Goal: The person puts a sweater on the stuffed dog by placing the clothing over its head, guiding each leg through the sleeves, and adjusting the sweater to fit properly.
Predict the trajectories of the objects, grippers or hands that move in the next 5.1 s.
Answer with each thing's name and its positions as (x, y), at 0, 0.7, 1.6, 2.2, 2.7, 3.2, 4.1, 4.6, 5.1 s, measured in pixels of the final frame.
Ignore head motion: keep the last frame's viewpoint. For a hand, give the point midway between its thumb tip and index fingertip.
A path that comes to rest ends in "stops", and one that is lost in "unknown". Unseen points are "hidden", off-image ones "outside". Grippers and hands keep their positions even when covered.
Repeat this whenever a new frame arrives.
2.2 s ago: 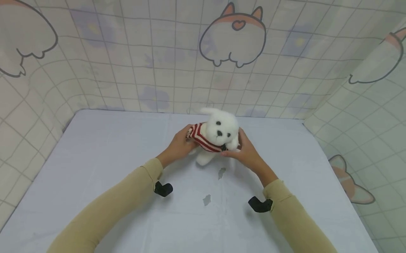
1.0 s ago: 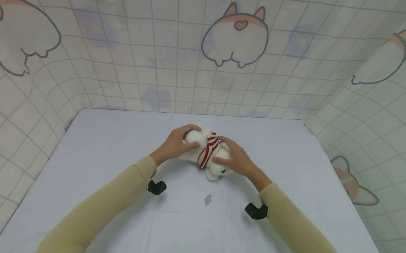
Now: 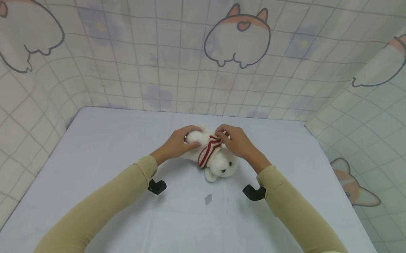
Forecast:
left hand: (201, 137) (200, 137) (202, 137) (201, 136) (198, 137) (200, 137) (213, 138) (203, 139) (199, 142)
right hand: (215, 135) (220, 143) (216, 148) (215, 146) (215, 145) (214, 143) (216, 144) (213, 142) (215, 139)

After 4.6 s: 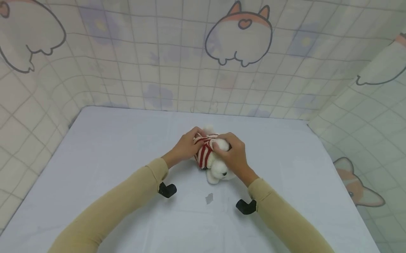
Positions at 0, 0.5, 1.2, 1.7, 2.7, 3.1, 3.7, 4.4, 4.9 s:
white stuffed dog: (213, 155) (211, 155) (212, 154) (214, 154) (215, 154) (216, 147) (226, 138) (221, 139) (218, 140)
red and white striped sweater: (204, 152) (203, 151) (206, 152) (207, 151) (207, 152) (207, 145) (225, 148) (222, 151) (219, 153)
left hand: (204, 138) (200, 141) (200, 136) (212, 138) (212, 145) (210, 139) (212, 140) (204, 128) (216, 127)
right hand: (214, 141) (216, 138) (225, 137) (235, 142) (227, 166) (232, 149) (238, 117) unknown

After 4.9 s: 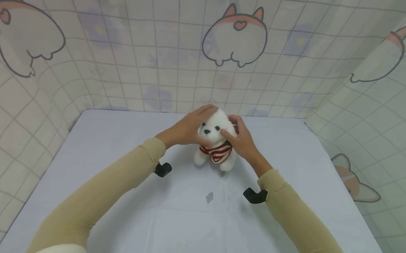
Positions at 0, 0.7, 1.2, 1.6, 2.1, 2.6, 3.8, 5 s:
white stuffed dog: (216, 139) (213, 139) (208, 134) (207, 140) (202, 150) (203, 150) (202, 152) (202, 157)
red and white striped sweater: (218, 152) (215, 146) (213, 134) (211, 141) (204, 150) (205, 150) (209, 151) (210, 153)
left hand: (214, 127) (209, 125) (194, 126) (194, 134) (194, 150) (196, 143) (194, 139) (203, 143)
right hand: (222, 123) (222, 130) (224, 136) (223, 137) (215, 145) (216, 145) (223, 144) (220, 150)

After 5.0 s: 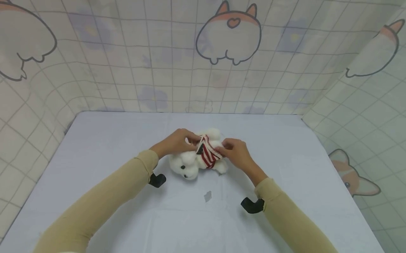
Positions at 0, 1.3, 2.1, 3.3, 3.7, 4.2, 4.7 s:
red and white striped sweater: (207, 153) (207, 155) (211, 156) (212, 154) (212, 157) (213, 160) (213, 162)
left hand: (200, 142) (203, 144) (206, 144) (203, 137) (203, 138) (194, 153) (192, 167)
right hand: (217, 149) (198, 135) (212, 139) (218, 143) (215, 141) (214, 131) (211, 137)

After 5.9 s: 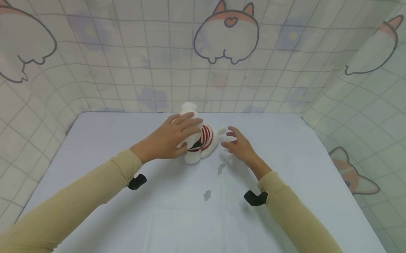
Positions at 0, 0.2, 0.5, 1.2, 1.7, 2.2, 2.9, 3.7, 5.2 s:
red and white striped sweater: (203, 138) (203, 139) (203, 139) (193, 141) (193, 141) (190, 140) (197, 140) (197, 147) (197, 144)
left hand: (194, 137) (196, 130) (197, 130) (190, 123) (189, 118) (177, 131) (187, 147) (187, 153) (189, 152)
right hand: (223, 135) (219, 129) (212, 130) (202, 152) (188, 160) (202, 145) (206, 146) (206, 155) (205, 152)

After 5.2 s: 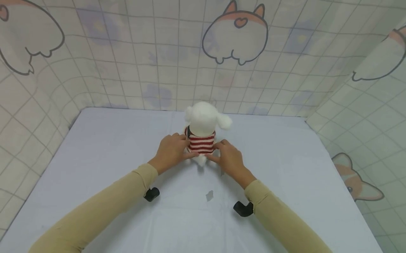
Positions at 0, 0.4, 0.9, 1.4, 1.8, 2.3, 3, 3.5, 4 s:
white stuffed dog: (202, 136) (202, 134) (203, 131) (203, 129) (203, 129) (213, 128) (225, 129) (224, 131) (222, 133)
red and white striped sweater: (201, 144) (201, 141) (202, 138) (203, 137) (203, 136) (209, 134) (222, 135) (221, 138) (218, 140)
left hand: (193, 152) (192, 151) (193, 150) (194, 132) (200, 133) (202, 133) (206, 136) (204, 132) (206, 138)
right hand: (209, 152) (209, 146) (208, 143) (212, 136) (209, 136) (208, 133) (223, 132) (223, 138) (220, 142)

